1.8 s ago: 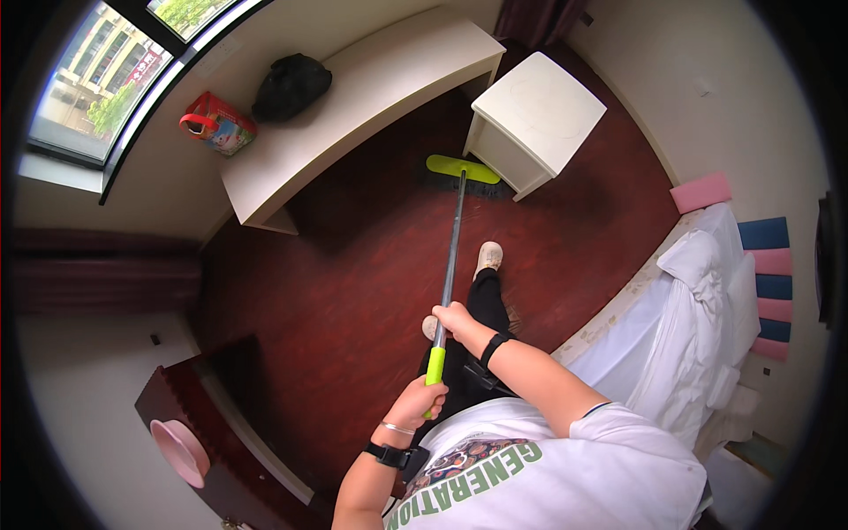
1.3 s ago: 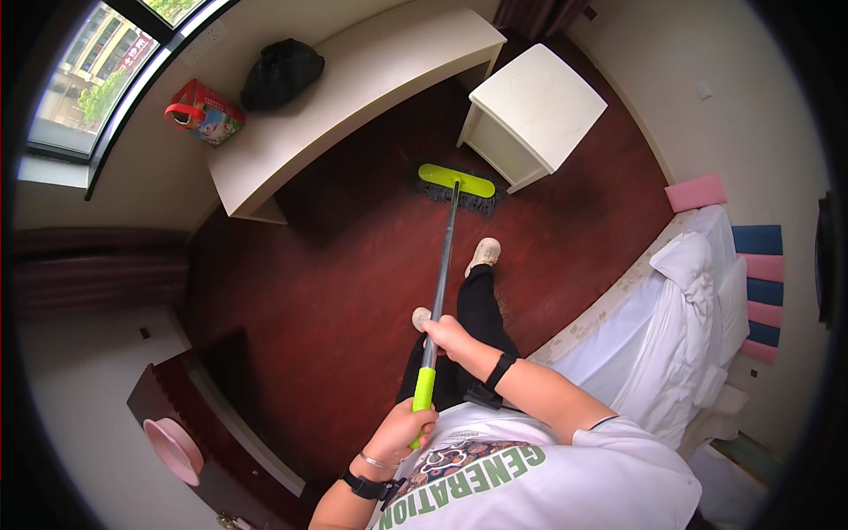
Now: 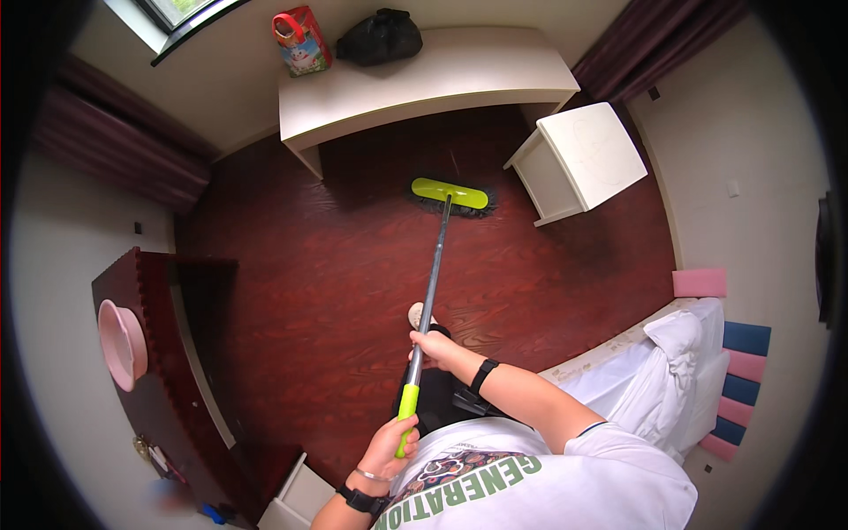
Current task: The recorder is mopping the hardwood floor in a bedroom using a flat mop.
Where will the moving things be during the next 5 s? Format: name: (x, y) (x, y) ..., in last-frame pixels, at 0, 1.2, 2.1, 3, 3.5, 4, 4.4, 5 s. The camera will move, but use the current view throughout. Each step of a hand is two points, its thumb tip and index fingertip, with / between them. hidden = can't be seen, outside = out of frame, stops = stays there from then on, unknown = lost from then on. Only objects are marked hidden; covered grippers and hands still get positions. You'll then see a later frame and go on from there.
flat mop with lime-green head and metal pole: (435, 272) (409, 395) (369, 442) (353, 296) (357, 308) (433, 296) (396, 327) (526, 323)
left hand: (415, 422)/(414, 423) outside/(405, 529) outside (343, 436)/(340, 436) (258, 455)/(262, 445) (306, 367)/(308, 357) (246, 360)/(248, 354) (419, 374)/(420, 367)
right hand: (410, 333)/(410, 346) (390, 464)/(392, 472) (359, 484)/(363, 490) (342, 353)/(345, 357) (298, 373)/(299, 382) (379, 310)/(372, 320) (321, 318)/(306, 330) (465, 323)/(453, 331)

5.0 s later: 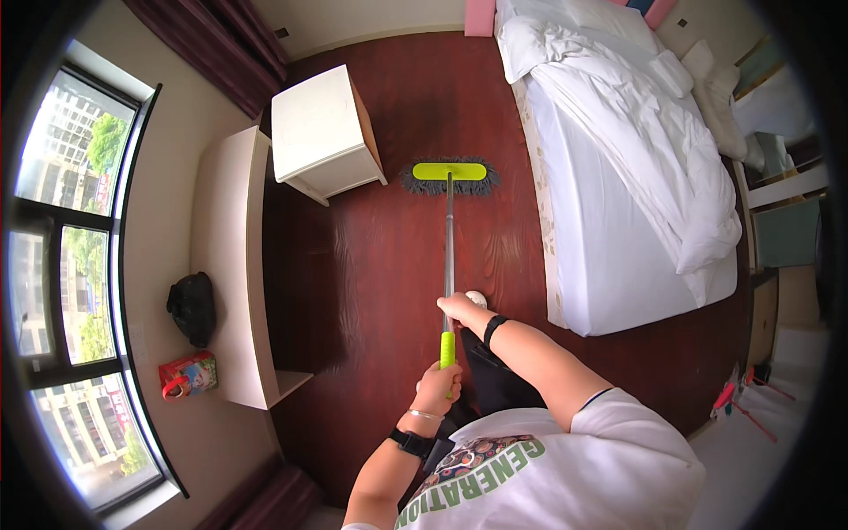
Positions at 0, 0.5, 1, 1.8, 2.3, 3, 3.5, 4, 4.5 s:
flat mop with lime-green head and metal pole: (449, 245) (475, 220) (495, 341) (528, 333) (557, 262) (534, 398) (539, 362) (514, 425) (536, 364)
left hand: (462, 369)/(458, 365) (509, 351)/(500, 346) (480, 468)/(476, 464) (529, 456)/(523, 452) (578, 370)/(574, 371) (524, 521)/(520, 521) (547, 470)/(543, 469) outside (546, 461)/(542, 462)
right hand: (441, 302)/(446, 315) (470, 285)/(473, 293) (464, 385)/(467, 396) (500, 380)/(503, 388) (539, 309)/(541, 318) (501, 461)/(513, 467) (521, 403)/(527, 406) (492, 494)/(502, 491) (519, 414)/(524, 408)

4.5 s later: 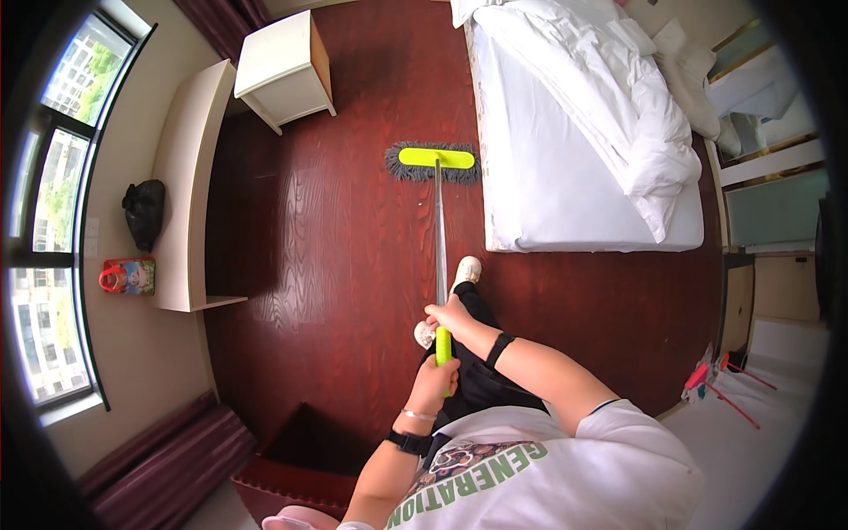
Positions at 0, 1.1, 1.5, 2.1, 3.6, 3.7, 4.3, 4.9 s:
flat mop with lime-green head and metal pole: (440, 238) (458, 103) (429, 56) (393, 22) (402, 30) (408, 32) (408, 21) (438, 24)
left hand: (455, 364)/(451, 365) (502, 173)/(503, 176) (464, 104)/(465, 105) (432, 54)/(442, 73) (456, 72)/(442, 78) (460, 73)/(446, 80) (434, 65)/(425, 69) (457, 74)/(449, 76)
right hand: (427, 310)/(437, 309) (480, 171)/(477, 165) (447, 103)/(446, 104) (458, 50)/(455, 55) (470, 47)/(466, 40) (473, 47)/(470, 42) (437, 54)/(441, 45) (453, 59)/(461, 54)

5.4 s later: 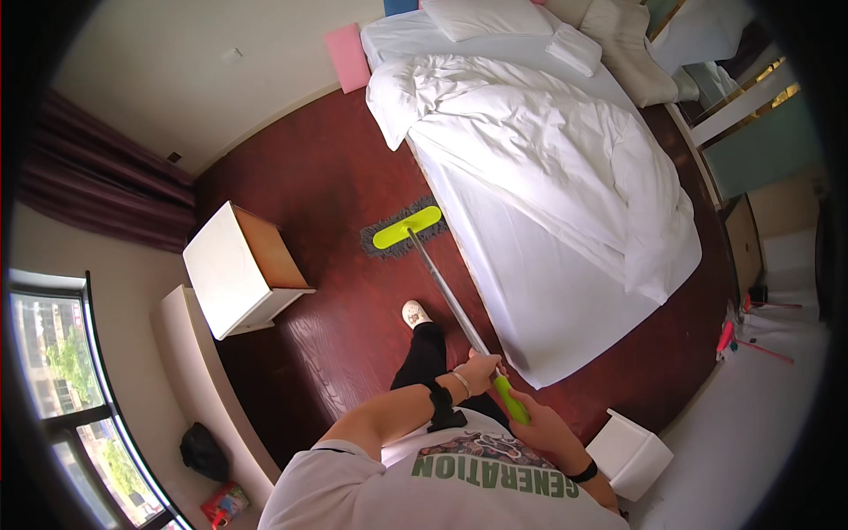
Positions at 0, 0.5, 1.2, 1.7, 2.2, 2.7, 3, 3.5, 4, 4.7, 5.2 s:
flat mop with lime-green head and metal pole: (443, 286) (446, 286) (444, 294) (408, 211) (380, 143) (351, 99) (330, 79) (348, 88) (350, 93) (366, 121) (305, 111)
left hand: (499, 358)/(487, 353) (480, 357)/(478, 354) (499, 360)/(498, 362) (458, 266)/(462, 269) (421, 195)/(423, 197) (392, 140)/(395, 143) (363, 115)/(366, 117) (399, 127)/(388, 137) (394, 149)/(390, 152) (431, 159)/(433, 162) (361, 132)/(361, 132)
right hand: (513, 423)/(516, 389) (491, 415)/(496, 387) (511, 425)/(515, 395) (470, 308)/(471, 284) (425, 210)/(426, 192) (390, 141)/(394, 130) (350, 105)/(357, 99) (371, 97)/(383, 91) (383, 131)/(389, 118) (442, 161)/(437, 146) (362, 118)/(357, 111)

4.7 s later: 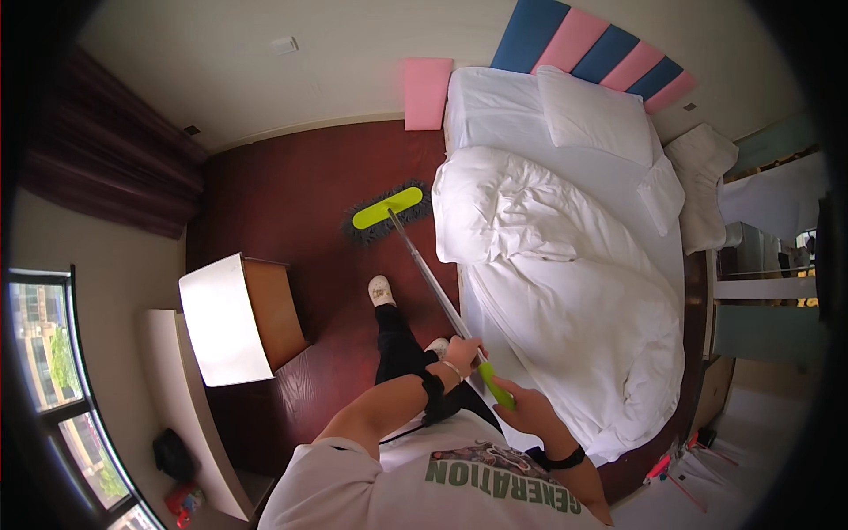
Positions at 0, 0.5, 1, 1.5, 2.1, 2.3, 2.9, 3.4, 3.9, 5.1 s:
flat mop with lime-green head and metal pole: (427, 272) (353, 226) (295, 203) (301, 207) (299, 164) (322, 154) (268, 164) (241, 160) (258, 129) (367, 87)
left hand: (480, 342)/(480, 345) (416, 276)/(416, 279) (357, 231)/(357, 234) (394, 211)/(396, 214) (374, 164)/(378, 163) (404, 142)/(407, 144) (331, 159)/(334, 159) (308, 138)/(309, 136) (328, 103)/(330, 102) (442, 76)/(435, 88)
right hand: (496, 410)/(497, 380) (434, 345)/(428, 313) (374, 277)/(370, 250) (417, 223)/(405, 202) (414, 140)/(396, 131) (445, 105)/(424, 102) (363, 127)/(345, 124) (323, 108)/(316, 115) (333, 64)/(333, 72) (484, 37)/(475, 42)

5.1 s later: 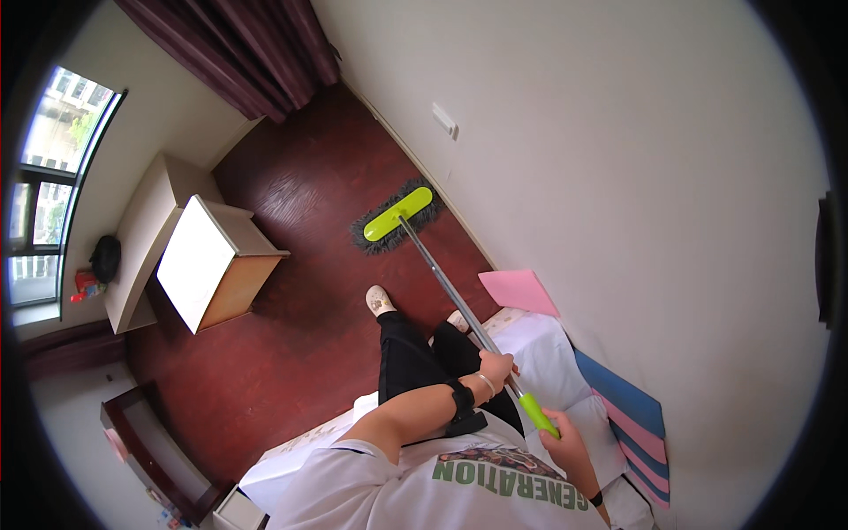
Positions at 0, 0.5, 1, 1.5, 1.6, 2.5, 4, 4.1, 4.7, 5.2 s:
flat mop with lime-green head and metal pole: (448, 288) (423, 252) (489, 325) (407, 240) (393, 224) (304, 107) (228, 125) (235, 124) (208, 122) (206, 82)
left hand: (509, 357)/(495, 351) (469, 312)/(465, 313) (555, 396)/(552, 404) (450, 291)/(445, 294) (444, 275)/(436, 277) (365, 147)/(367, 149) (290, 114)/(285, 129) (302, 106)/(299, 123) (267, 99)/(263, 115) (256, 53)/(258, 56)
right hand: (541, 431)/(543, 411) (496, 384)/(500, 364) (589, 456)/(593, 442) (470, 362)/(480, 340) (450, 341)/(462, 316) (345, 166)/(359, 147) (277, 103)/(276, 93) (282, 90)/(282, 83) (254, 76)/(254, 72) (238, 11)/(236, 15)

